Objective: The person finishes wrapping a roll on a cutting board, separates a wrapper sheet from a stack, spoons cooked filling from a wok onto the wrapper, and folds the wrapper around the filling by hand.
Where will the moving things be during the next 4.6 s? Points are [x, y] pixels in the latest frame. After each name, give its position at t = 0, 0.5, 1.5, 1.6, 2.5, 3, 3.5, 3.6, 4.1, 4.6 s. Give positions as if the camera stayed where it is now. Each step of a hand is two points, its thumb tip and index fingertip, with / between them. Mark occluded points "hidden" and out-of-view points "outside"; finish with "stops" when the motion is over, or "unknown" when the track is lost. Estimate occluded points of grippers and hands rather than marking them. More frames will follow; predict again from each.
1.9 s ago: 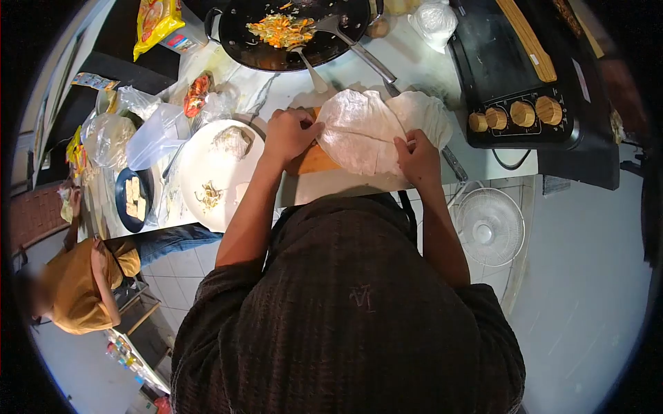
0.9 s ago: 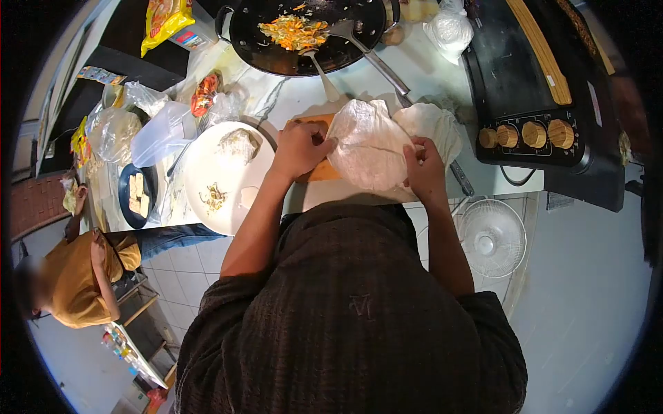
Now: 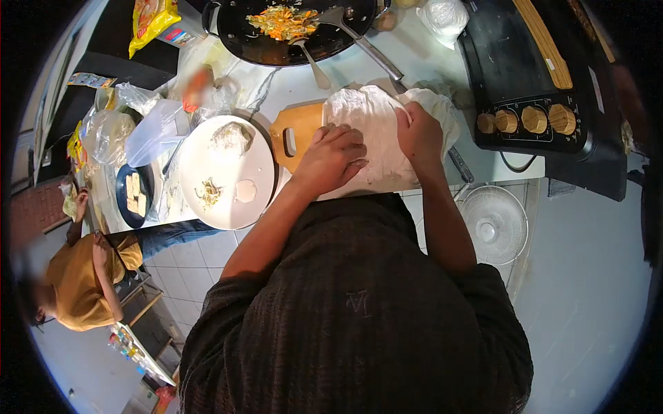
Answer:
thin white spring roll wrapper: [373, 137] [373, 136] [360, 134] stops
metal spoon: [312, 63] [312, 63] outside outside [288, 6] [295, 28] [329, 30] [326, 30] [315, 38] [312, 35]
left hand: [362, 167]/[365, 154] [339, 147]/[339, 133] [209, 48]/[207, 50] [201, 34]/[197, 40] [205, 19]/[203, 30] [211, 38]/[207, 51] [215, 44]/[211, 58] [215, 45]/[211, 59] stops
right hand: [398, 110]/[404, 113] [392, 98]/[402, 92] outside outside outside [301, 22]/[296, 17] [334, 6]/[337, 12] [335, 5]/[337, 14] [340, 18]/[329, 27] [342, 13]/[331, 22]

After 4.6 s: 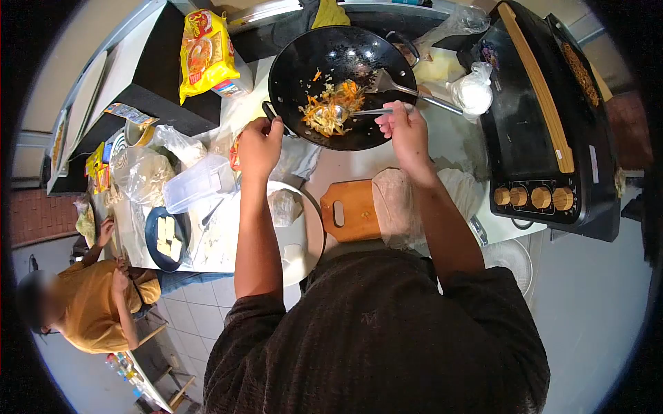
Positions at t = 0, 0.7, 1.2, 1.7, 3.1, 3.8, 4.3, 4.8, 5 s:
metal spoon: [362, 113] [352, 134] [365, 120] [354, 125] [440, 218] [443, 220] [416, 142] [357, 109] [356, 109]
left hand: [278, 119]/[271, 129] [277, 120]/[270, 132] [278, 120]/[272, 133] [285, 118]/[277, 133] [328, 159]/[322, 173] [323, 173]/[318, 187] [288, 154]/[286, 168] [279, 121]/[276, 135] [278, 122]/[276, 134]
right hand: [396, 102]/[384, 108] [373, 154]/[365, 143] [389, 128]/[382, 121] [386, 121]/[374, 124] [474, 229]/[460, 226] [462, 247]/[457, 236] [458, 155]/[445, 145] [372, 110]/[363, 106] [372, 104]/[365, 104]

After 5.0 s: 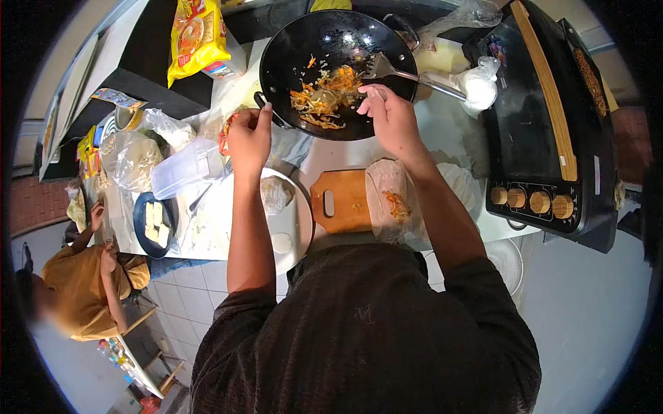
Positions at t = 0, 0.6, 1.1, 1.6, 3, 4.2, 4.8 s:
metal spoon: [352, 96] [356, 97] [347, 102] [353, 88] [433, 221] [365, 119] [375, 135]
left hand: [269, 107]/[266, 119] [269, 106]/[266, 119] [273, 105]/[267, 120] [274, 104]/[270, 120] [316, 152]/[312, 161] [262, 169]/[265, 176] [296, 172]/[295, 176]
right hand: [370, 92]/[362, 91] [377, 94]/[371, 94] [382, 92]/[368, 98] [398, 82]/[381, 85] [456, 249]/[451, 238] [377, 150]/[376, 136] [412, 185]/[430, 161]

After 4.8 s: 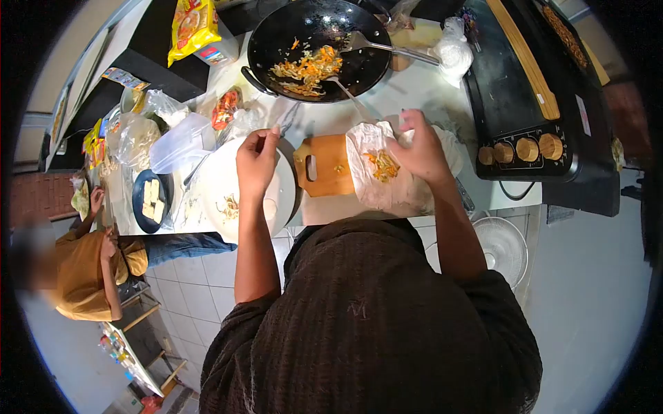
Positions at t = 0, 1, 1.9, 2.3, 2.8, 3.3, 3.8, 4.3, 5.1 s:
thin white spring roll wrapper: [382, 169] [380, 167] [380, 169] [381, 171] [376, 184] [378, 184] [378, 186] [380, 183] [385, 185]
left hand: [274, 129]/[275, 135] [364, 170]/[350, 149] [350, 151]/[347, 143] [365, 157]/[364, 139] [355, 182]/[369, 173] [376, 173]/[366, 160] [376, 174]/[371, 157] [377, 172]/[380, 155] [378, 182]/[382, 172]
right hand: [389, 139]/[405, 115] [405, 157]/[410, 154] [404, 143]/[402, 134] [398, 151]/[395, 137] [408, 180]/[398, 171] [397, 182]/[400, 174] [396, 179]/[400, 165] [396, 178]/[395, 153] [401, 180]/[402, 157]

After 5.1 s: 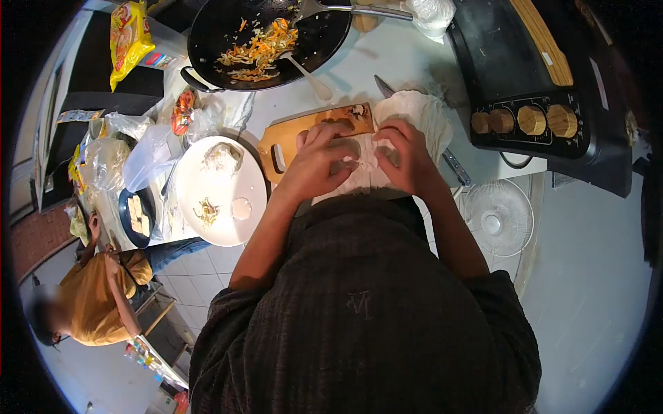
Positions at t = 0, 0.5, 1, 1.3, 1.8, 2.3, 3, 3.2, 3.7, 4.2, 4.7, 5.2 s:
thin white spring roll wrapper: [363, 166] [365, 169] [365, 165] [366, 167] [363, 158] [362, 149] [369, 144] [369, 144] [369, 143] [357, 153] [361, 151] [346, 155]
left hand: [350, 168]/[354, 156] [348, 189]/[353, 172] [359, 197]/[360, 169] [353, 187]/[358, 172] [349, 170]/[348, 159] [343, 146]/[344, 139] [363, 158]/[356, 142] [363, 157]/[354, 142] [363, 160]/[363, 145] [347, 158]/[350, 143] [353, 145]/[352, 137] [343, 142]/[340, 134]
right hand: [378, 161]/[376, 135] [389, 188]/[384, 181] [381, 179]/[381, 172] [382, 187]/[379, 171] [383, 168]/[377, 159] [378, 140]/[378, 136] [377, 152]/[388, 129] [377, 148]/[388, 127] [379, 141]/[385, 132] [369, 161]/[369, 144] [374, 150]/[372, 140] [363, 154]/[361, 138]

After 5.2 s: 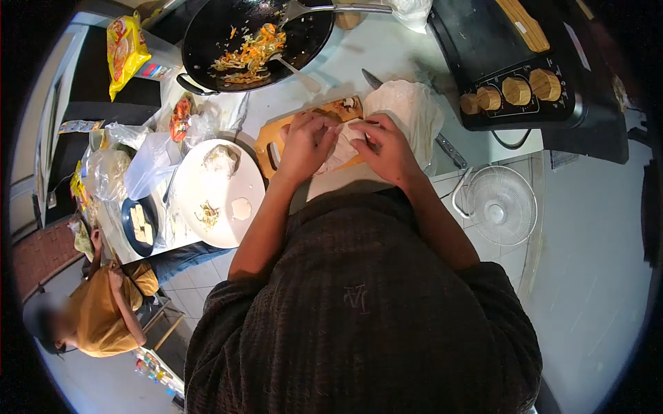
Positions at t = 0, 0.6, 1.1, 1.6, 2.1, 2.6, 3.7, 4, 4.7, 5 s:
thin white spring roll wrapper: [340, 146] [334, 146] [334, 147] [332, 140] [332, 140] [337, 140] [317, 137] [319, 135] [329, 130] [324, 134]
left hand: [336, 133]/[332, 126] [325, 176]/[324, 152] [334, 170]/[329, 151] [318, 148]/[312, 147] [320, 149]/[315, 139] [321, 145]/[307, 130] [317, 146]/[294, 128] [314, 151]/[307, 135] [316, 140]/[322, 132] [319, 159]/[320, 150]
right hand: [356, 143]/[353, 128] [355, 147]/[349, 133] [353, 146]/[346, 134] [355, 144]/[348, 130] [352, 146]/[345, 134] [350, 147]/[344, 133] [336, 150]/[335, 132] [336, 151]/[337, 134] [335, 154]/[343, 139] [341, 147]/[343, 138]

